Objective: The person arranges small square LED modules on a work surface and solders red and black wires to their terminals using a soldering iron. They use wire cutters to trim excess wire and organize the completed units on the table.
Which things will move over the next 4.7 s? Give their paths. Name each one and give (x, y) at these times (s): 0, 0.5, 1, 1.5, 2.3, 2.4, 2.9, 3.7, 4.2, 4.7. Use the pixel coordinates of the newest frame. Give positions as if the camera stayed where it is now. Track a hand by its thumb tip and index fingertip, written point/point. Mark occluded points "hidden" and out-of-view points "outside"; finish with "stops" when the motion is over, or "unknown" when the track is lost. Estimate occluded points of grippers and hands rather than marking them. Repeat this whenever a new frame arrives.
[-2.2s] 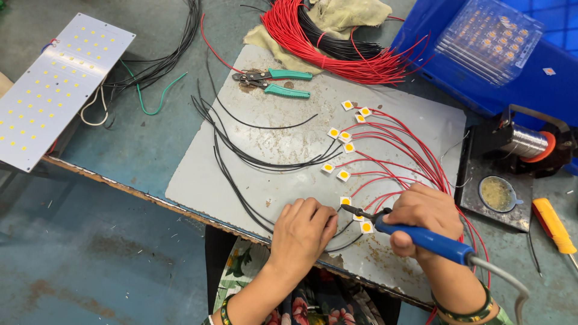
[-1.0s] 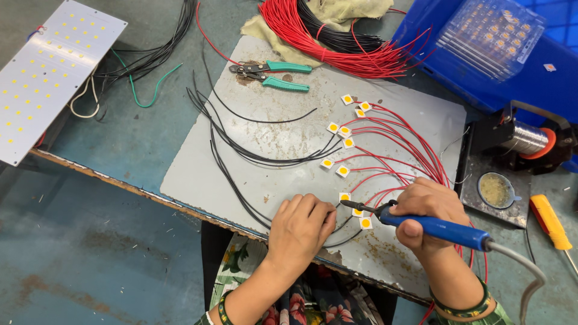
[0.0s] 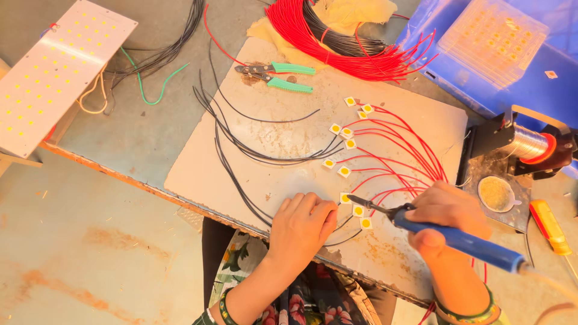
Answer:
blue soldering iron: (438, 233) (486, 190) (495, 171) (485, 168) (464, 188) (461, 186) (462, 187) (437, 196) (407, 188) (404, 191)
single black wire: (243, 116) (243, 116) (243, 116) (243, 116) (236, 111) (236, 112) (244, 144) (236, 180) stops
left hand: (332, 211)/(330, 210) (341, 219)/(339, 211) (350, 188)/(348, 173) (313, 150)/(307, 140) (299, 121)/(295, 110) (301, 116)/(299, 107) (309, 143)/(305, 139) (323, 206)/(319, 197) stops
right hand: (422, 234)/(416, 211) (495, 207)/(483, 177) (508, 184)/(494, 160) (490, 174)/(478, 154) (481, 190)/(457, 175) (476, 190)/(454, 175) (475, 190)/(454, 174) (432, 189)/(427, 184) (396, 184)/(396, 178) (392, 186)/(392, 181)

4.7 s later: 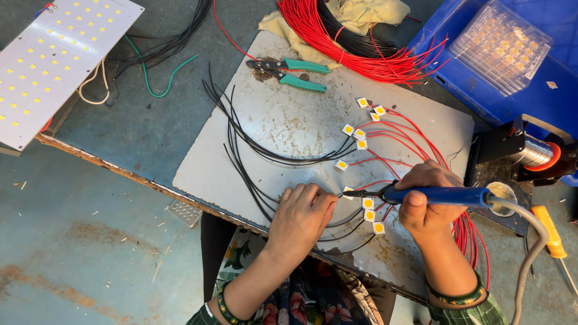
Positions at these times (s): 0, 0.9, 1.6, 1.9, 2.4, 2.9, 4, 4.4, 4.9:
blue soldering iron: (420, 196) (419, 196) (408, 198) (406, 203) (407, 203) (426, 200) (513, 183) (512, 186) (535, 188)
left hand: (333, 209)/(332, 200) (333, 207)/(331, 202) (332, 207)/(331, 200) (333, 207)/(333, 198) (332, 208)/(333, 198) (332, 207)/(333, 197) (321, 178)/(322, 169) (325, 153)/(316, 148) (314, 150)/(311, 147)
right hand: (411, 192)/(406, 185) (407, 191)/(405, 186) (390, 190)/(395, 189) (383, 195)/(390, 192) (385, 198)/(392, 193) (421, 196)/(421, 183) (554, 187)/(506, 180) (553, 197)/(506, 185) outside/(536, 188)

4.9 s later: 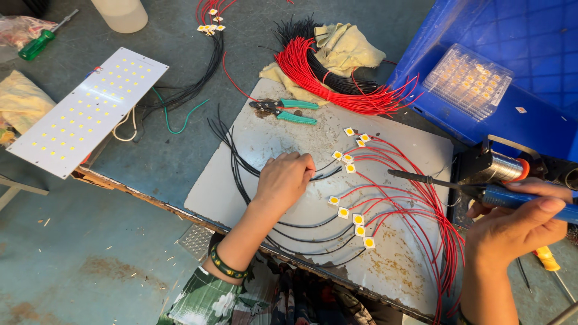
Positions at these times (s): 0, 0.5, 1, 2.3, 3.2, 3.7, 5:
blue soldering iron: (506, 198) (473, 208) (467, 210) (407, 192) (396, 195) (393, 198) (384, 207)
single black wire: (251, 170) (258, 183) (258, 192) (264, 200) stops
left hand: (311, 175)/(307, 173) (323, 199)/(320, 188) (317, 214)/(314, 205) (324, 215)/(323, 208) stops
right hand: (549, 206)/(509, 198) (514, 211)/(479, 204) (497, 213)/(470, 202) (405, 188)/(399, 189) (388, 188)/(385, 190) (382, 190)/(383, 191) (363, 198)/(374, 199)

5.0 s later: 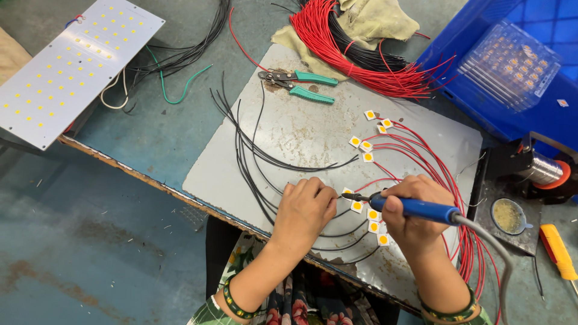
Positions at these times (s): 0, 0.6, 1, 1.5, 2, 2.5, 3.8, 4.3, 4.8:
blue soldering iron: (405, 206) (416, 208) (437, 192) (566, 188) outside (568, 210) (530, 192) (527, 194) (527, 203)
bunch of wired LED modules: (374, 227) (374, 227) (374, 227) (373, 219) (371, 220) (373, 194) hidden hidden outside
square LED module with red lead: (348, 193) (348, 193) (346, 193) (353, 199) (350, 211) hidden hidden hidden hidden
single black wire: (270, 184) (270, 183) (269, 181) (270, 173) (266, 182) (258, 172) hidden hidden hidden
left hand: (334, 203)/(333, 198) (332, 197)/(330, 197) (333, 200)/(329, 198) (341, 207)/(339, 202) (331, 252)/(325, 210) (327, 198)/(321, 190) unknown
right hand: (382, 194)/(392, 195) (396, 192)/(402, 195) (433, 175)/(431, 181) outside/(568, 191) outside/(575, 199) outside/(565, 202) (570, 218)/(538, 203) outside/(549, 192) unknown

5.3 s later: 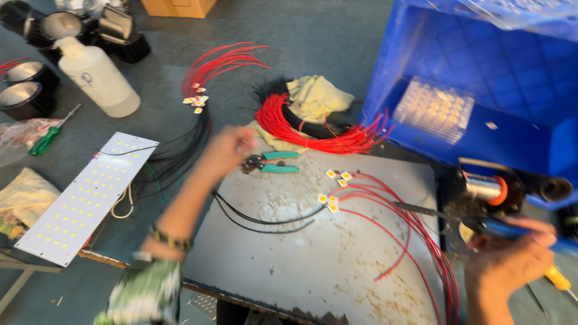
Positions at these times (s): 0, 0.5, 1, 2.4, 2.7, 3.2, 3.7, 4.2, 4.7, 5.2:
blue soldering iron: (497, 227) (508, 227) (505, 226) (498, 217) (500, 218) (502, 222) (494, 220) (496, 220) (491, 222) (500, 226)
square LED module with red lead: (333, 208) (318, 235) (302, 264) (302, 238) (302, 238) (307, 245) (312, 252) (307, 266) stops
square LED module with red lead: (333, 200) (320, 228) (307, 256) (311, 232) (311, 232) (311, 232) (311, 232) (312, 234) (307, 244) (307, 244)
square LED module with red lead: (322, 199) (322, 199) (322, 199) (322, 199) (322, 199) (322, 199) (322, 199) (322, 199) (303, 224) (304, 233)
square LED module with red lead: (342, 182) (342, 182) (342, 182) (342, 182) (342, 182) (342, 182) (342, 182) (342, 182) (342, 182) (330, 189)
small bunch of black wires: (255, 223) (255, 223) (227, 233) (210, 212) (228, 208) stops
left hand: (259, 145)/(255, 134) (342, 218)/(345, 209) (309, 245)/(308, 235) (267, 212)/(266, 211) (297, 205)/(296, 202) (318, 242)/(319, 228) (313, 263)/(309, 251) (308, 249)/(308, 237) (307, 228)/(309, 221) (318, 207)/(320, 195)
right hand: (547, 242)/(506, 232) (550, 231)/(506, 219) (547, 229)/(501, 220) (539, 223)/(497, 218) (542, 222)/(498, 218) (542, 226)/(498, 220) (533, 224)/(491, 216) (533, 224)/(491, 217) (534, 226)/(491, 219) (537, 230)/(493, 221)

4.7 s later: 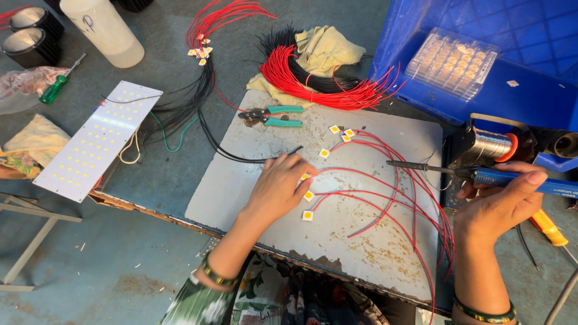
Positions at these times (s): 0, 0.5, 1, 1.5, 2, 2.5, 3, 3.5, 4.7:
blue soldering iron: (497, 179) (505, 182) (508, 184) (500, 183) (518, 181) (512, 182) (504, 181) (503, 180) (499, 175)
square LED module with red lead: (346, 138) (333, 146) (323, 152) (319, 153) (316, 155) stops
square LED module with red lead: (335, 129) (335, 129) (335, 129) (335, 129) (328, 135) (321, 141) (315, 147) hidden (315, 148)
square LED module with red lead: (350, 133) (350, 133) (350, 133) (350, 133) (351, 132) (321, 133) stops
left hand: (308, 182)/(311, 175) (322, 165)/(324, 153) (318, 159)/(324, 150) (312, 171)/(314, 165) (346, 139)/(350, 132) (316, 145)/(320, 135) (307, 150)/(313, 145) (312, 154)/(318, 151) (298, 173)/(308, 172)
right hand: (541, 181)/(497, 177) (544, 184)/(499, 178) (548, 189)/(502, 183) (542, 190)/(501, 184) (560, 187)/(514, 182) (553, 190)/(509, 184) (544, 189)/(502, 183) (545, 184)/(502, 181) (539, 179)/(498, 178)

